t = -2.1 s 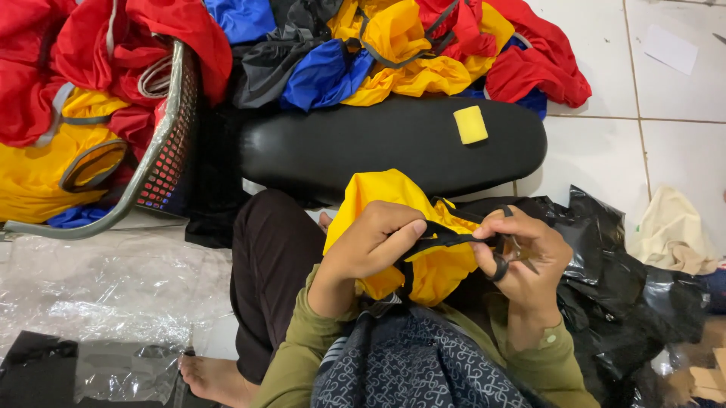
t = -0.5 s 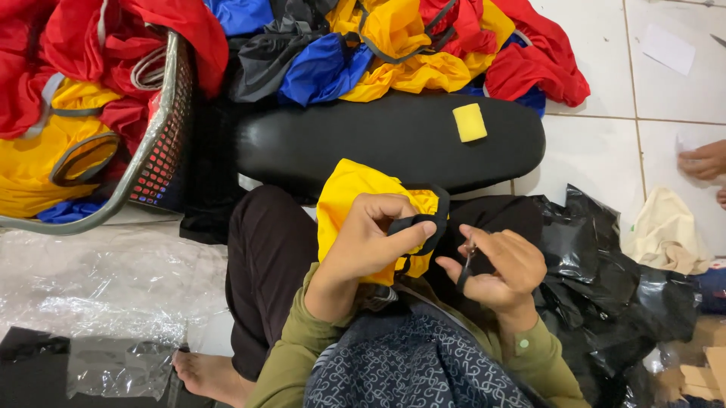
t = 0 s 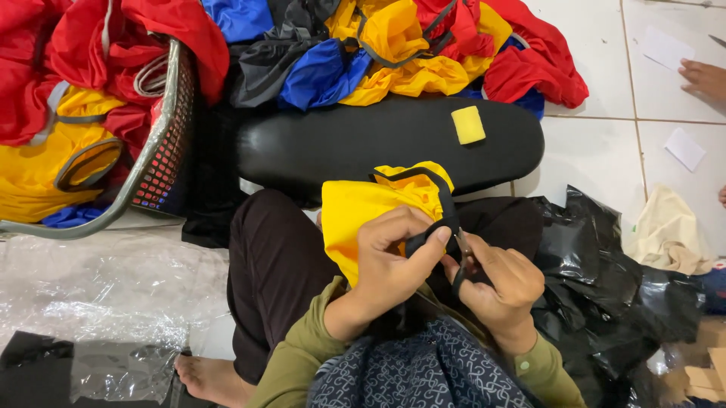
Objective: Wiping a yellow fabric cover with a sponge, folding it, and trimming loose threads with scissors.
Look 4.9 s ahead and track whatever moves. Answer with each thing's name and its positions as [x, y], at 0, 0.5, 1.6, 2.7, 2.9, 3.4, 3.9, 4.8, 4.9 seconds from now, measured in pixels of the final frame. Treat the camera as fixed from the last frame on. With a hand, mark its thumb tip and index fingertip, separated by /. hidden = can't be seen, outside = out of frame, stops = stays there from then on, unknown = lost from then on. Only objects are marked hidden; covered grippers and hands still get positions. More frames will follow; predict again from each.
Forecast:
black-handled scissors: [464, 256] [466, 254] [466, 260] [474, 260] [475, 259] [477, 258] [492, 262] stops
left hand: [449, 228]/[442, 250] [447, 234]/[441, 245] [448, 243]/[440, 256] [457, 248]/[449, 255] [461, 249]/[450, 256] [459, 246]/[447, 257] [457, 244]/[445, 254] [469, 253]/[456, 260] [469, 253]/[455, 259]
right hand: [449, 250]/[463, 239] [470, 253]/[470, 239] [485, 259]/[471, 242] [461, 256]/[478, 249] [466, 257]/[478, 250] [472, 254]/[484, 259] [457, 270]/[493, 252] [478, 250]/[492, 264] [483, 253]/[492, 259]

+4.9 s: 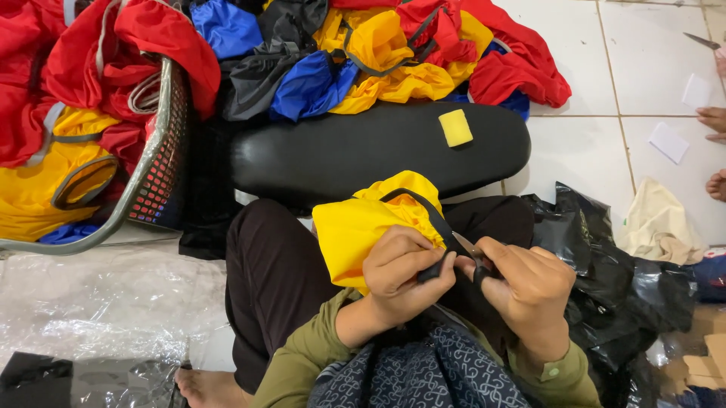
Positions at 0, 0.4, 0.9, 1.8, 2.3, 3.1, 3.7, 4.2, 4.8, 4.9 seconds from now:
yellow fabric cover with black trim: [374, 222] [384, 224] [375, 218] [413, 234] [406, 233] [366, 227] [378, 225] [406, 237] [383, 230] [388, 232]
black-handled scissors: [475, 260] [473, 265] [473, 264] [491, 274] [476, 268] [469, 257] [477, 259] [532, 257] [472, 267] [473, 265]
left hand: [456, 250]/[443, 256] [445, 246]/[433, 256] [459, 259]/[445, 256] [439, 235]/[431, 256] [438, 234]/[436, 252] [445, 238]/[438, 242] [447, 239]/[438, 254] [433, 241]/[432, 265] [418, 225]/[419, 252] [421, 226]/[419, 254]
right hand: [471, 250]/[480, 255] [442, 269]/[468, 261] [453, 270]/[473, 261] [452, 280]/[483, 255] [445, 267]/[474, 252] [454, 258]/[478, 256] [452, 264]/[478, 258] [481, 252]/[508, 236] [451, 263]/[480, 257] [471, 252]/[484, 259]

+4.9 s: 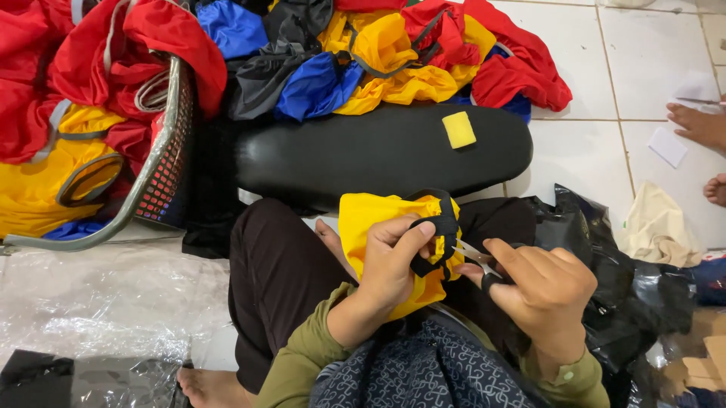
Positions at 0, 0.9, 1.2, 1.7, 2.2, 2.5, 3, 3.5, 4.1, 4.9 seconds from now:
yellow fabric cover with black trim: [397, 229] [389, 225] [392, 225] [391, 231] [415, 223] [440, 192] [410, 174] [427, 200] [444, 205] [409, 235]
black-handled scissors: [482, 263] [478, 247] [541, 243] [493, 249] [519, 204] [588, 196] [555, 241] [569, 233] [629, 227] [518, 223]
left hand: [430, 224]/[428, 252] [427, 216]/[428, 242] [440, 227]/[437, 244] [436, 236]/[438, 257] [448, 285]/[427, 198] [439, 274]/[435, 266] [406, 206]/[364, 192] [368, 180]/[390, 167] [321, 178]/[314, 169] [378, 201]/[376, 199]
right hand: [480, 250]/[493, 257] [503, 251]/[483, 250] [489, 240]/[519, 220] [453, 243]/[478, 215] [483, 207]/[490, 186] [542, 185]/[556, 181] [497, 242]/[513, 225] [517, 234]/[536, 221] [576, 220]/[599, 213] [462, 247]/[479, 214]

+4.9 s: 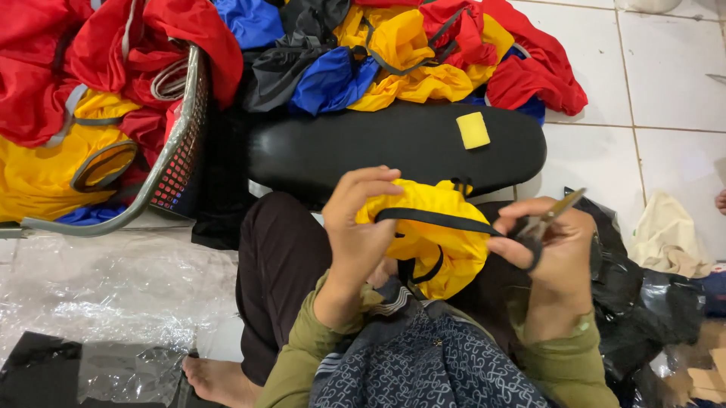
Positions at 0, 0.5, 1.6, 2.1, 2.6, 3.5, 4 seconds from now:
yellow fabric cover with black trim: [431, 230] [459, 247] [463, 209] [421, 244] [483, 230] [478, 262] [458, 251]
black-handled scissors: [542, 223] [612, 210] [629, 234] [471, 230] [659, 212] [613, 216] [597, 236]
left hand: [402, 195]/[401, 192] [380, 213]/[379, 212] [419, 193]/[398, 215] [449, 228]/[454, 234] [421, 213]/[426, 218] [448, 248]/[442, 189] [453, 249]/[459, 207]
right hand: [483, 245]/[502, 213] [590, 232]/[584, 217] [599, 194]/[644, 204] [445, 223]/[459, 205] [606, 196]/[628, 193] [572, 227]/[584, 203] [544, 239]/[605, 205]

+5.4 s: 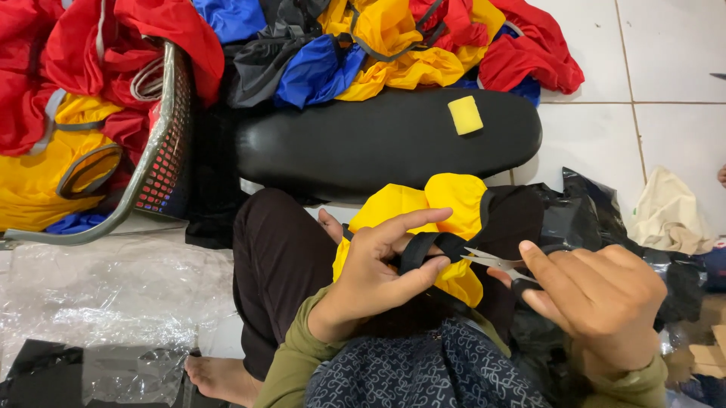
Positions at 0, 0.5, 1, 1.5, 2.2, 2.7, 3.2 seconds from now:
yellow fabric cover with black trim: [422, 227] [408, 217] [417, 219] [398, 208] [403, 210] [406, 210] [419, 219]
black-handled scissors: [505, 265] [500, 264] [502, 270] [495, 260] [483, 255] [482, 254] [539, 241]
left hand: [446, 260]/[447, 215] [453, 263]/[454, 215] [449, 259]/[444, 212] [450, 257]/[441, 211] [449, 246]/[440, 206] [447, 240]/[437, 202] [446, 250]/[442, 204]
right hand: [522, 285]/[528, 247] [521, 261]/[516, 248] [478, 289]/[521, 251] [512, 262]/[515, 241] [508, 262]/[507, 243] [500, 266]/[502, 244] [492, 245]/[540, 221]

